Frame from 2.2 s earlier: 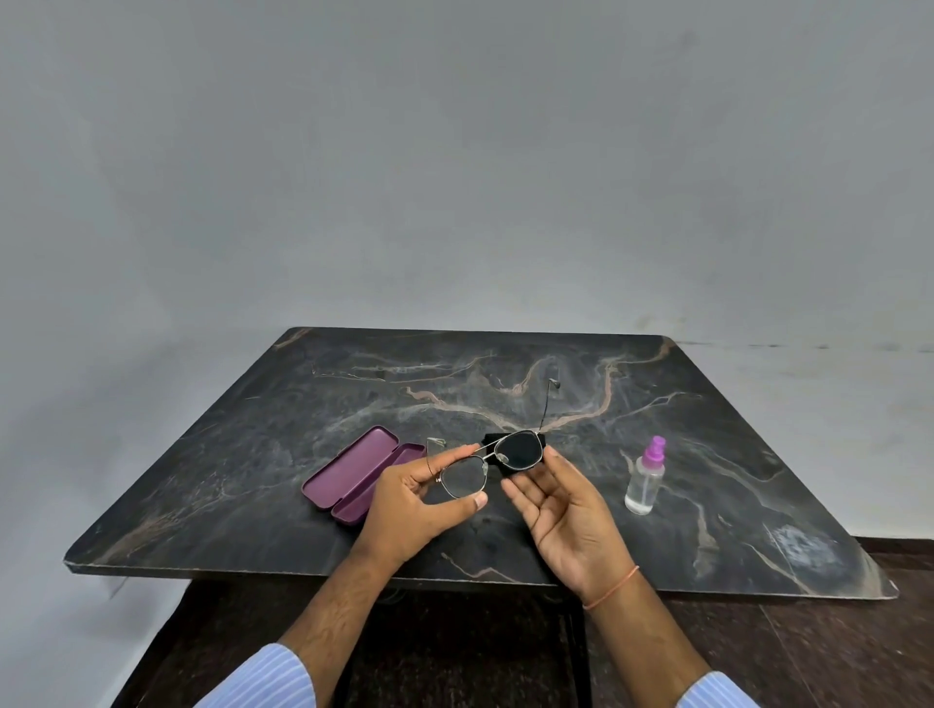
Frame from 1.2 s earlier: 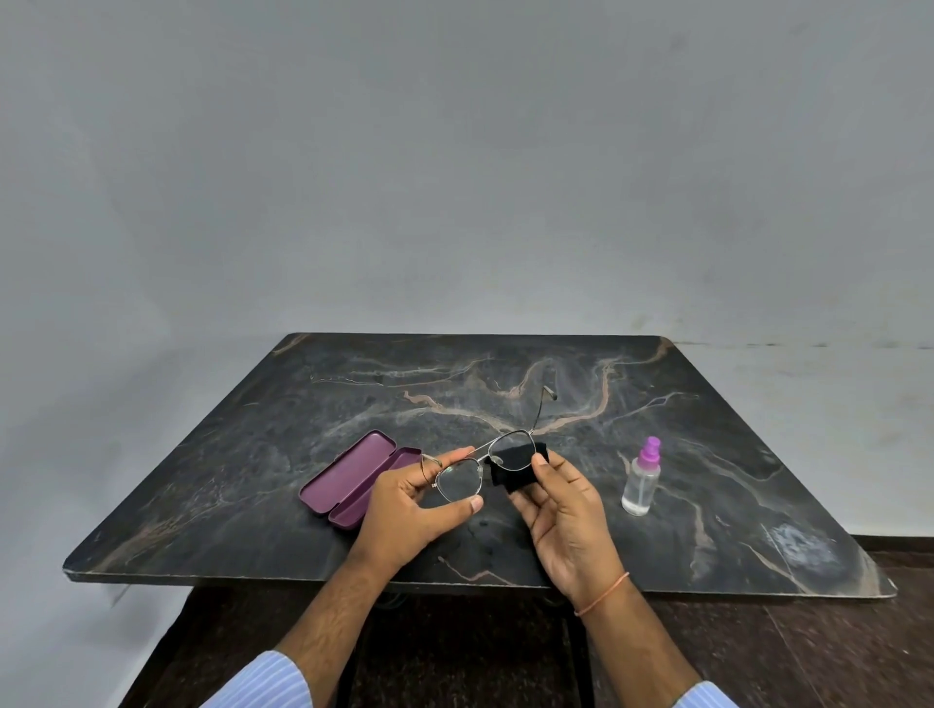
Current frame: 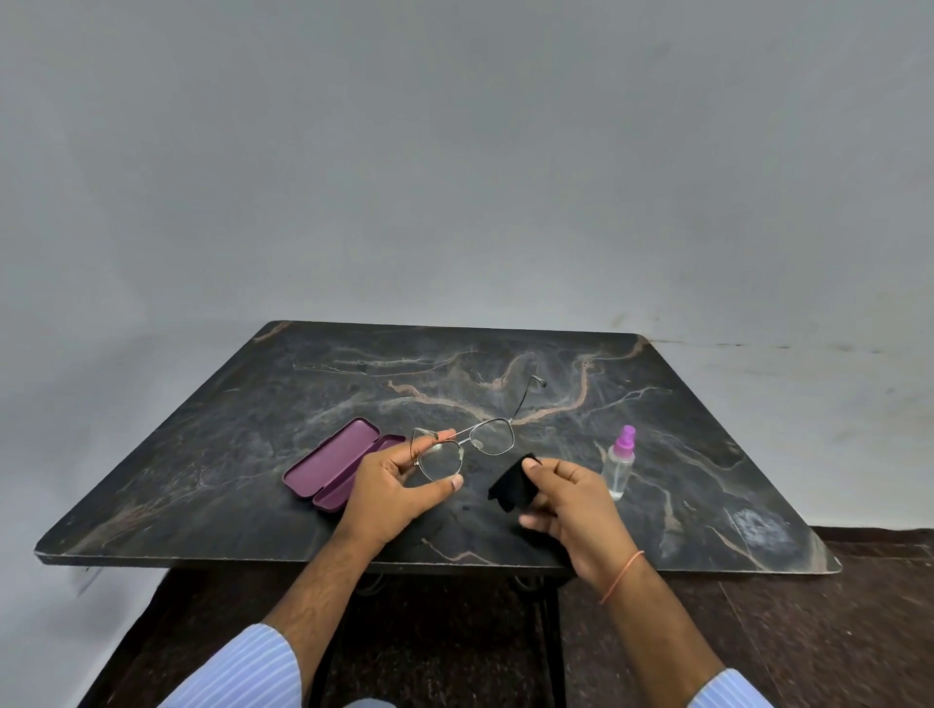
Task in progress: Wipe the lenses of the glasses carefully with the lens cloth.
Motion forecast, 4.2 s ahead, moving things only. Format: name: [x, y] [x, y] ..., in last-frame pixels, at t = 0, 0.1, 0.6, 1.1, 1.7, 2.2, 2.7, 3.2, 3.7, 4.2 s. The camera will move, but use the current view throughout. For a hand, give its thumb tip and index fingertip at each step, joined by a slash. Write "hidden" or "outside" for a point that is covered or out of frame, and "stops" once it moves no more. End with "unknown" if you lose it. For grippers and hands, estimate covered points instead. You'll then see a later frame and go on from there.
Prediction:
metal-framed glasses: [467, 442] [469, 446] [475, 457] [476, 461] [474, 462] [472, 459] stops
black lens cloth: [512, 485] [524, 505] [529, 524] stops
right hand: [524, 465]/[517, 475] [529, 480]/[527, 493] [550, 459]/[548, 434] [534, 437]/[526, 426] [493, 454]/[487, 449] [474, 453]/[474, 410] [471, 443]/[465, 415] [479, 436]/[480, 423] [522, 449]/[521, 441] [517, 463]/[516, 451]

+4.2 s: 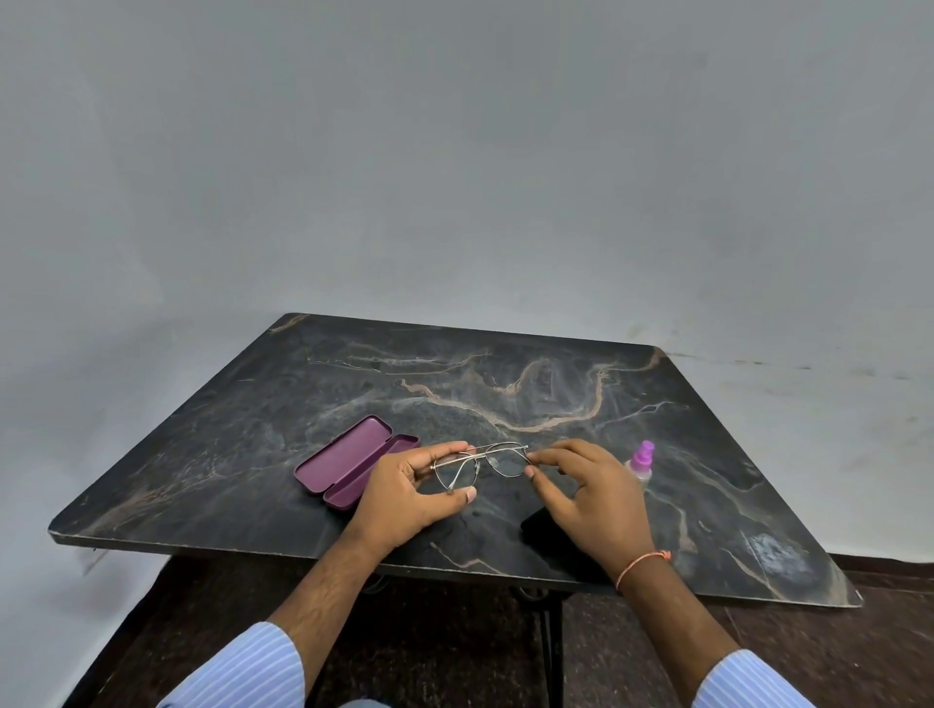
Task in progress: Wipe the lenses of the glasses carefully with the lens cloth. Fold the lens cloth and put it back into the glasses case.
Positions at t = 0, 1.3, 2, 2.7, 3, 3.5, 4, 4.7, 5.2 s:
metal-framed glasses: [482, 461] [469, 454] [490, 419] [503, 454] [502, 461] [486, 481] [483, 493] [472, 497] [460, 502]
black lens cloth: [541, 530] [541, 530] [541, 530] [541, 530] [541, 530] [552, 530] [552, 526] [563, 522] [479, 483]
left hand: [474, 493]/[468, 441] [470, 478]/[458, 432] [445, 435]/[459, 416] [485, 446]/[486, 450] [484, 448]/[485, 454] [468, 465]/[470, 471] [464, 473]/[466, 480] [559, 498]/[540, 505] [440, 425]/[470, 441]
right hand: [530, 472]/[530, 459] [483, 451]/[495, 446] [469, 436]/[484, 438] [493, 450]/[494, 461] [513, 481]/[519, 479] [553, 543]/[551, 521] [560, 529]/[560, 526] [563, 474]/[562, 470] [496, 431]/[493, 418]

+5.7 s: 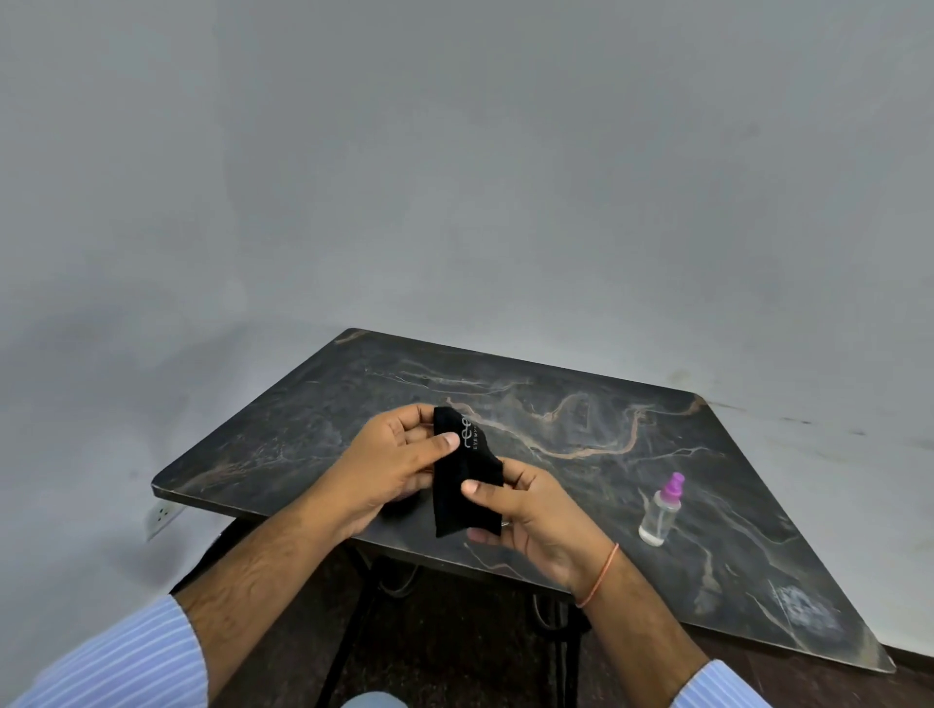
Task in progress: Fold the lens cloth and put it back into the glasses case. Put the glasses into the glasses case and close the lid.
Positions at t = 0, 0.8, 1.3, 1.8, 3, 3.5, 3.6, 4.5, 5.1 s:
metal-framed glasses: [492, 503] [492, 503] [492, 503] [492, 503] [492, 503] [492, 503] [492, 503] [511, 503] [447, 449]
black lens cloth: [464, 474] [417, 474] [410, 464] [416, 465] [415, 467] [414, 467] [414, 468] [418, 470] [423, 479]
purple glasses case: [398, 451] [398, 451] [398, 451] [398, 451] [412, 452] [412, 454] [412, 455] [417, 458] [421, 463]
left hand: [453, 439]/[462, 424] [383, 451]/[399, 427] [376, 486]/[372, 461] [387, 480]/[388, 489] [382, 494]/[384, 490] [381, 495]/[385, 485] [382, 496]/[383, 487] [388, 496]/[392, 480] [390, 505]/[372, 425]
right hand: [463, 478]/[454, 467] [438, 466]/[437, 447] [439, 438]/[432, 417] [438, 444]/[439, 427] [449, 478]/[450, 481] [450, 478]/[450, 478] [452, 480]/[450, 478] [519, 505]/[522, 501] [463, 454]/[463, 447]

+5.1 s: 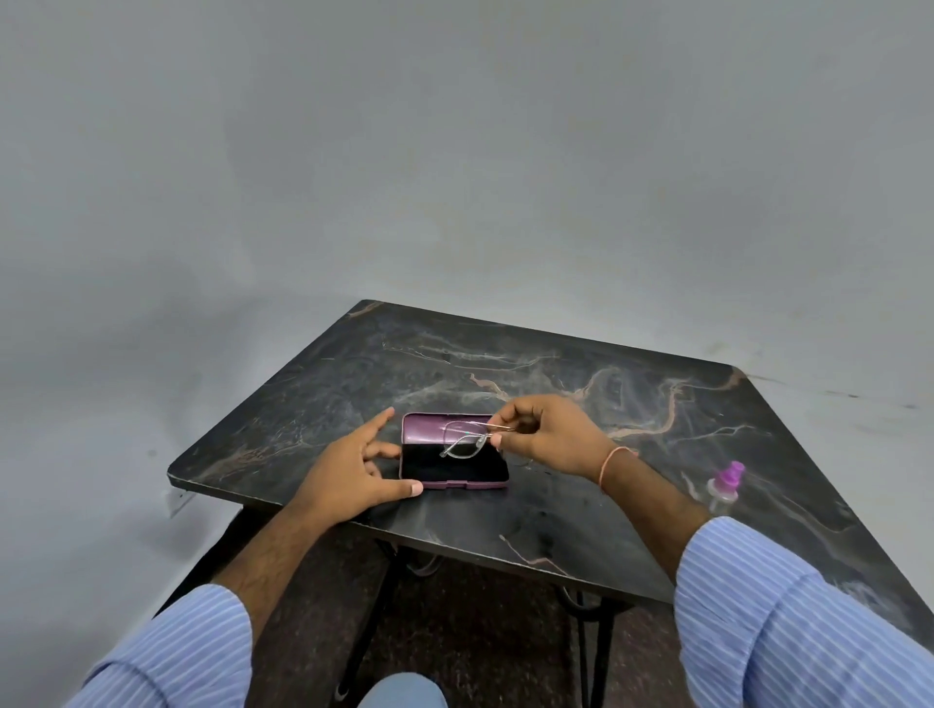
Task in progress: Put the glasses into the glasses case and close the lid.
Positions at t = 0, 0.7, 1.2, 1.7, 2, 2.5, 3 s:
metal-framed glasses: [483, 438] [461, 467] [528, 490] [560, 497] hidden hidden hidden
black lens cloth: [452, 466] [455, 473] [520, 492] [559, 502] hidden hidden hidden
purple glasses case: [452, 451] [453, 453] [529, 472] [576, 489] [565, 497] [575, 499] [576, 499]
left hand: [418, 494]/[396, 407] [424, 499]/[408, 426] [497, 512]/[486, 432] [523, 521]/[512, 447] [525, 517]/[509, 470] [519, 487]/[513, 473] [514, 494]/[514, 475]
right hand: [497, 440]/[496, 433] [475, 453]/[462, 450] [544, 476]/[531, 464] [601, 467]/[600, 440] [596, 495]/[582, 476] [587, 513]/[588, 481] [585, 518]/[588, 483]

